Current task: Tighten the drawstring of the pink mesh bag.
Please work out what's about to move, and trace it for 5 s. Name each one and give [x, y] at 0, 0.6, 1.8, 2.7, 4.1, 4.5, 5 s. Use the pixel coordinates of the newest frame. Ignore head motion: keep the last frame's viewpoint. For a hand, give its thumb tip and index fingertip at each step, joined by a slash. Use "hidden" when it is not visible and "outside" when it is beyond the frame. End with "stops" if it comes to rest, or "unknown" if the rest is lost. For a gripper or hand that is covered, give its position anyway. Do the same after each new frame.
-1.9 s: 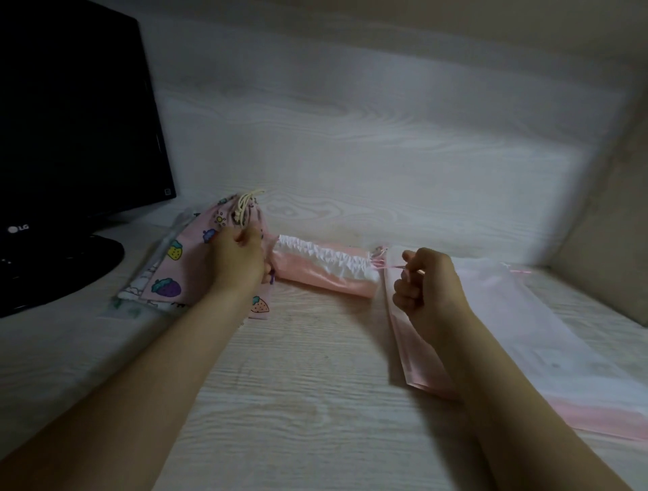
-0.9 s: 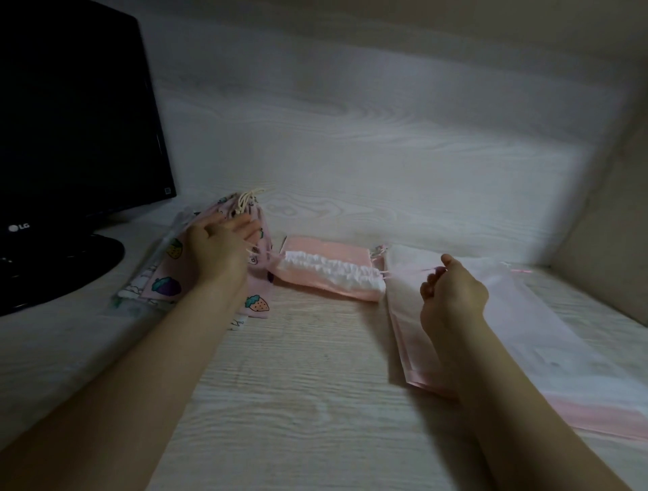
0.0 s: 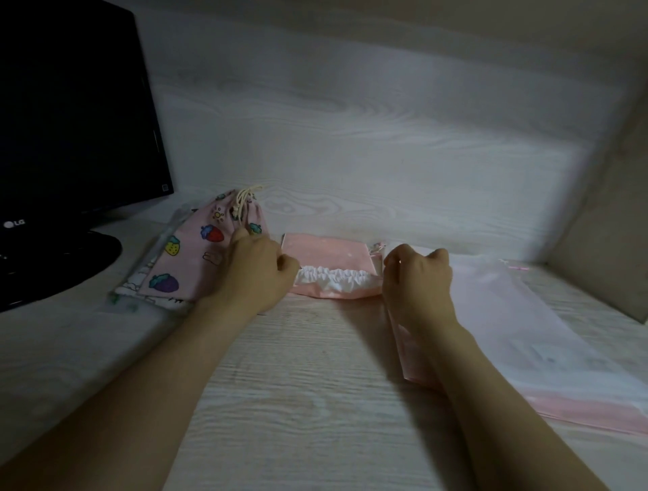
pink drawstring bag: [330, 266] [323, 267] [329, 272] [330, 272] [328, 239] [324, 237] [317, 251]
left hand: [284, 256]/[268, 277] [260, 237]/[247, 265] [301, 252]/[279, 282] [288, 255]/[284, 254] [333, 286]/[340, 243] [342, 299]/[354, 243] [353, 284]/[349, 290]
right hand: [402, 263]/[394, 268] [398, 260]/[411, 287] [375, 270]/[395, 286] [381, 280]/[373, 270] [357, 273]/[345, 273] [336, 273]/[333, 291] [372, 256]/[366, 260]

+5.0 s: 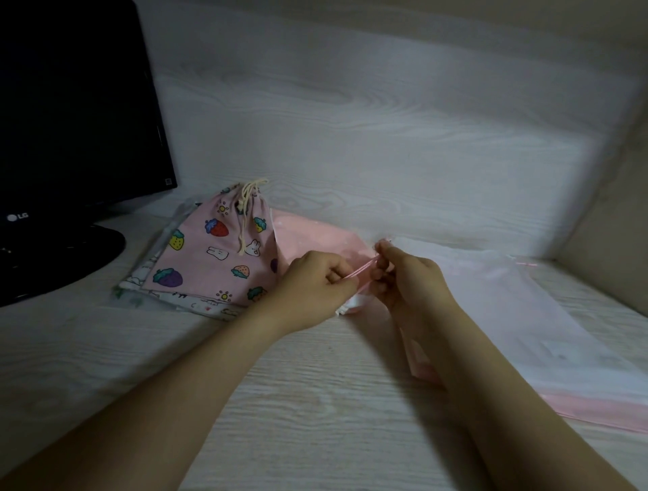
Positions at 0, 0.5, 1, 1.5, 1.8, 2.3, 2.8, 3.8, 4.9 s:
pink drawstring bag: [322, 246] [325, 245] [322, 249] [327, 251] [337, 257] [346, 275] [349, 271] [340, 265] [339, 264]
left hand: [359, 279]/[355, 286] [351, 279]/[353, 291] [350, 270]/[355, 289] [339, 286]/[343, 292] [335, 281]/[328, 258] [333, 265]/[338, 265] [346, 258]/[342, 262] [346, 274]/[332, 276] [330, 278]/[314, 282]
right hand: [378, 251]/[372, 255] [395, 244]/[375, 237] [367, 266]/[352, 226] [350, 276]/[339, 267] [344, 272]/[341, 279] [354, 256]/[349, 272] [359, 247]/[350, 258] [360, 264]/[350, 263] [351, 261]/[362, 275]

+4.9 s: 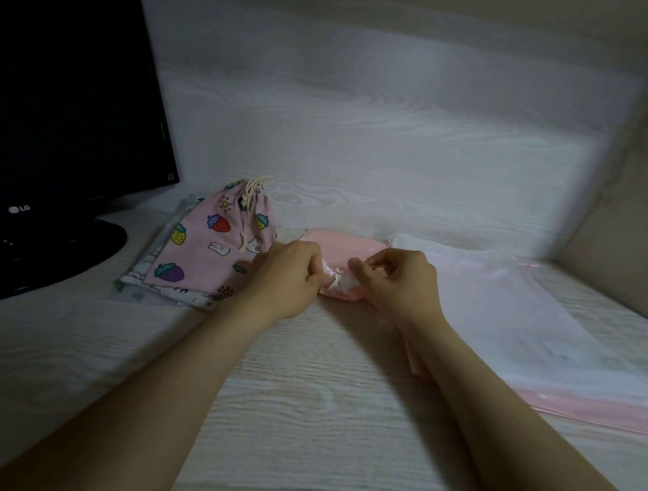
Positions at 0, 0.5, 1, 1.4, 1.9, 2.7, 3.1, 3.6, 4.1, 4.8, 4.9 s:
left hand: [332, 275]/[316, 279] [331, 266]/[325, 278] [339, 241]/[339, 256] [325, 241]/[330, 254] [337, 253]/[339, 268] [345, 268]/[348, 267] [346, 268]/[348, 274] [345, 288]/[346, 297] [348, 281]/[353, 287] [343, 271]/[346, 281] [339, 271]/[346, 277]
right hand: [353, 259]/[364, 272] [349, 268]/[368, 282] [342, 269]/[358, 283] [344, 267]/[354, 277] [350, 258]/[345, 265] [365, 252]/[359, 263] [369, 260]/[362, 260] [373, 242]/[371, 238] [391, 244]/[378, 225] [385, 248]/[376, 235] [358, 255]/[356, 244]

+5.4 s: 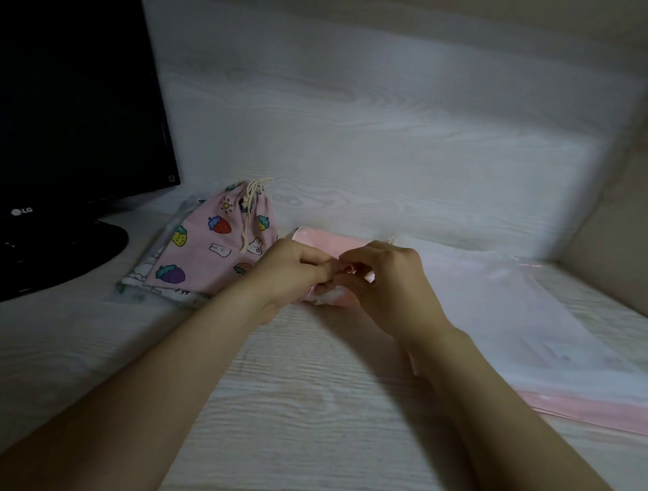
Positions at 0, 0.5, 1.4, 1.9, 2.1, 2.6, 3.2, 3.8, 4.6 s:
pink drawstring bag: [334, 253] [331, 252] [343, 260] [347, 265] [342, 265] [338, 265] [341, 269] [346, 266] [349, 263]
left hand: [340, 266]/[344, 270] [340, 266]/[344, 270] [325, 271]/[328, 263] [345, 266]/[346, 263] [329, 240]/[334, 252] [317, 234]/[301, 239] [325, 254]/[321, 263] [324, 267]/[325, 268] [317, 279]/[330, 274]
right hand: [341, 277]/[341, 269] [339, 277]/[336, 266] [343, 270]/[341, 277] [353, 267]/[347, 272] [358, 266]/[353, 272] [352, 269]/[347, 270] [365, 266]/[360, 263] [378, 256]/[371, 248] [382, 260]/[375, 258]

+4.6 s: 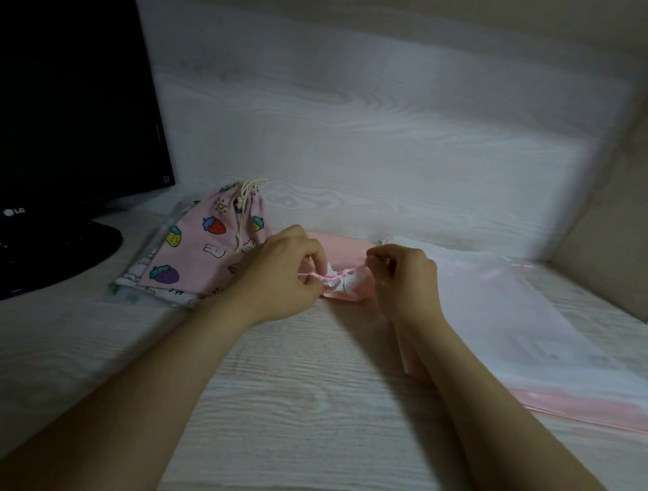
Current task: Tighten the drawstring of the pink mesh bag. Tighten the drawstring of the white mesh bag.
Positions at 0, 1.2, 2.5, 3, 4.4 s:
pink drawstring bag: [342, 263] [335, 265] [351, 219] [321, 209] [190, 241]
left hand: [311, 279]/[324, 274] [306, 287]/[293, 293] [307, 234]/[317, 221] [301, 112]/[308, 111] [242, 238]/[266, 223]
right hand: [375, 260]/[368, 258] [367, 257]/[371, 270] [388, 251]/[421, 188] [392, 193]/[432, 136] [299, 239]/[292, 226]

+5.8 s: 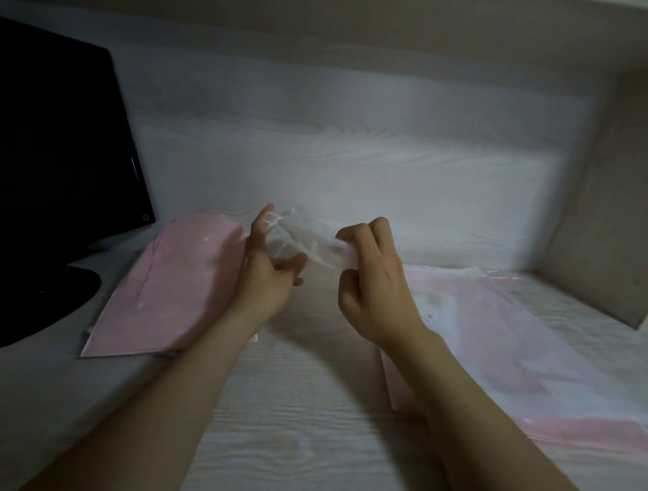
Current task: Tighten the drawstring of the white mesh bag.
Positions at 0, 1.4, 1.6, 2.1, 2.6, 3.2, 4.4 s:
translucent white drawstring bag: [309, 243] [348, 271] [340, 277] [325, 265] [319, 260] [326, 265] [319, 276]
left hand: [300, 256]/[272, 205] [337, 290]/[322, 294] [328, 284]/[315, 287] [301, 268]/[279, 237] [243, 241]/[241, 250] [216, 244]/[213, 245] [261, 244]/[253, 246]
right hand: [357, 276]/[339, 241] [380, 284]/[380, 289] [357, 255]/[368, 271] [370, 251]/[375, 258] [387, 256]/[369, 251] [392, 260]/[403, 271] [377, 248]/[379, 274]

